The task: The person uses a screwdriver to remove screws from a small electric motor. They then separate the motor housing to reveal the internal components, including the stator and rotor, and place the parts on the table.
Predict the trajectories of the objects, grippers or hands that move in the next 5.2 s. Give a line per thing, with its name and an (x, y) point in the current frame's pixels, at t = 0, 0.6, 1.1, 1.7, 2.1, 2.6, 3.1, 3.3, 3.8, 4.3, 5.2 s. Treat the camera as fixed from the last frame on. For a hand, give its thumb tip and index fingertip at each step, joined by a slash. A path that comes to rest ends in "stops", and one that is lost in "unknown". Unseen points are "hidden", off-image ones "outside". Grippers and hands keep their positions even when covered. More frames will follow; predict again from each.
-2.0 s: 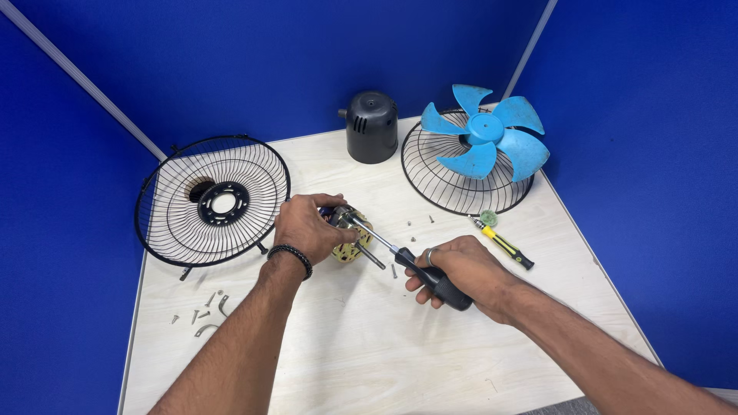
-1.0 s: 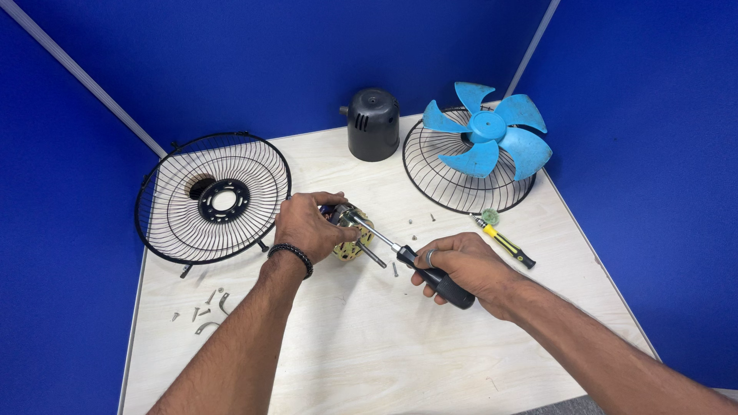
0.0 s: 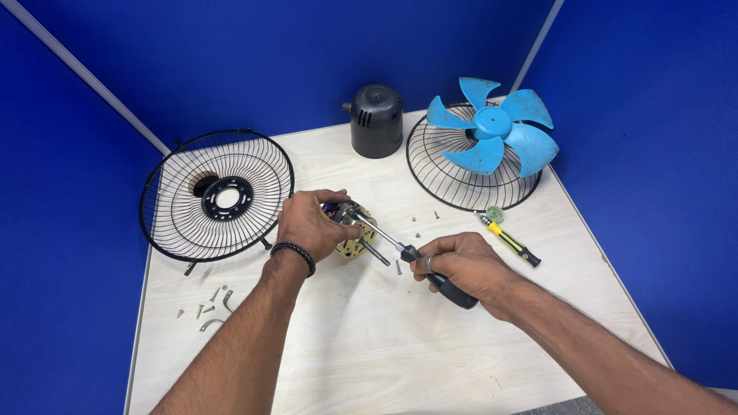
right hand: (416, 269)/(414, 272) (418, 266)/(414, 271) (430, 254)/(419, 270) (416, 271)/(420, 261) (430, 247)/(416, 259) (412, 260)/(418, 247) (425, 251)/(418, 254) (416, 260)/(416, 250) (428, 252)/(412, 269) (413, 270)/(415, 254) (417, 251)/(414, 264)

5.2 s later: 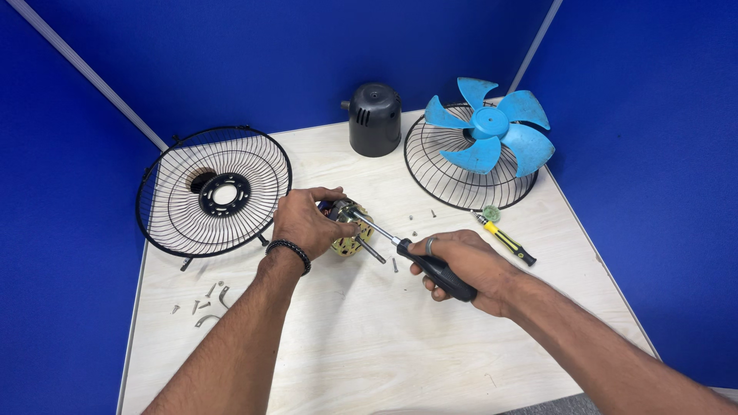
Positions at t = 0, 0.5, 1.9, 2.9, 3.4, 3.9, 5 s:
right hand: (414, 249)/(411, 262) (416, 261)/(411, 255) (427, 252)/(416, 264) (418, 262)/(415, 257) (423, 256)/(415, 263) (426, 248)/(408, 265) (421, 273)/(418, 270)

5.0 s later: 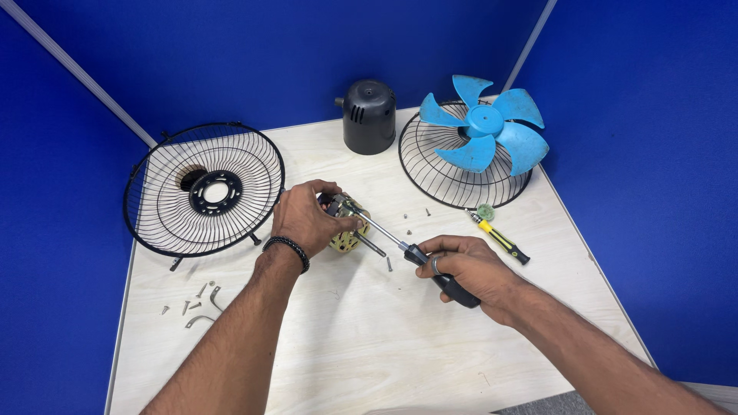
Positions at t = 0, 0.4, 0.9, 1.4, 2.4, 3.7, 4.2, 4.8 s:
black-handled screwdriver: (420, 258) (429, 231) (394, 206) (383, 191) (395, 197) (451, 231) (457, 235) (443, 227)
long silver screw: hidden hidden hidden hidden (371, 209) (427, 246) (439, 253) hidden
left hand: (358, 227)/(336, 199) (368, 228)/(352, 203) (367, 229)/(351, 205) (368, 228)/(350, 199) (364, 197)/(352, 205) (413, 262)/(411, 257) (418, 261)/(421, 259) (425, 247)/(417, 243)
right hand: (418, 271)/(415, 267) (428, 235)/(420, 244) (376, 214)/(376, 223) (365, 202)/(371, 213) (378, 201)/(378, 215) (437, 242)/(436, 251) (446, 245)/(446, 250) (436, 243)/(444, 231)

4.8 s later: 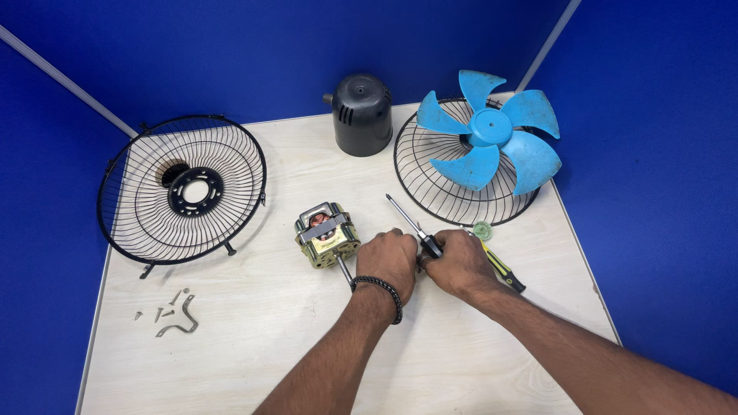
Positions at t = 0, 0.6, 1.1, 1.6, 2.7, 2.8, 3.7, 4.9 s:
black-handled screwdriver: (432, 247) (419, 253) (388, 276) (378, 287) (375, 276) (376, 277) (367, 271) (372, 271)
left hand: (409, 269)/(401, 263) (339, 251)/(305, 205) (342, 258)/(312, 206) (340, 245)/(316, 204) (339, 239)/(323, 196) (342, 239)/(323, 195) (333, 234)/(312, 198) (333, 233)/(319, 200)
right hand: (423, 265)/(434, 250) (408, 265)/(415, 265) (390, 298)/(392, 283) (384, 303)/(378, 287) (380, 285)/(371, 292) (381, 284)/(370, 288) (381, 271)/(343, 280) (378, 273)/(364, 289)

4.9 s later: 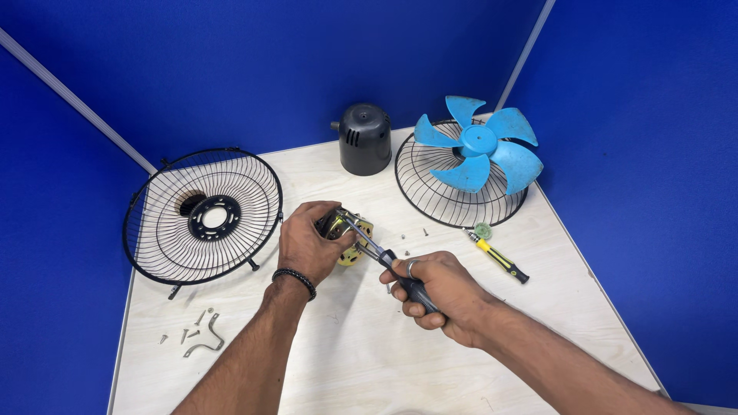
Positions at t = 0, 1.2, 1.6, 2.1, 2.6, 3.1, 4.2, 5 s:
right hand: (401, 267)/(388, 284) (404, 270)/(396, 281) (413, 257)/(397, 284) (397, 272)/(397, 272) (404, 265)/(398, 281) (411, 257)/(392, 281) (411, 252)/(400, 276) (408, 250)/(397, 273)

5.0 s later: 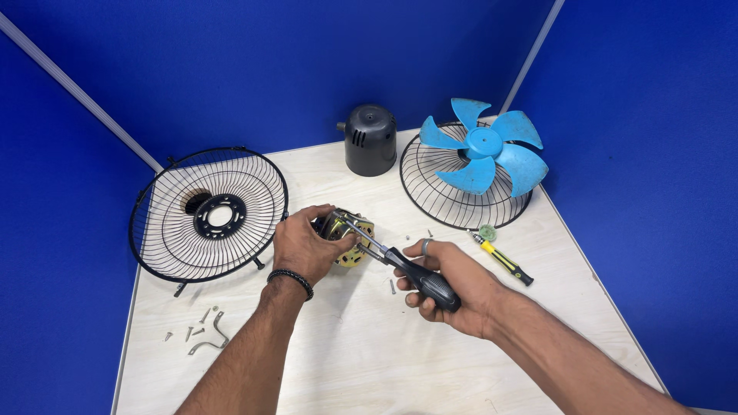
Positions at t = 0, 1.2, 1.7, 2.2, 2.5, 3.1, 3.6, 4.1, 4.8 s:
right hand: (413, 251)/(402, 274) (414, 266)/(412, 274) (420, 261)/(396, 281) (427, 261)/(395, 280) (411, 267)/(408, 270) (416, 265)/(405, 275) (420, 262)/(392, 282) stops

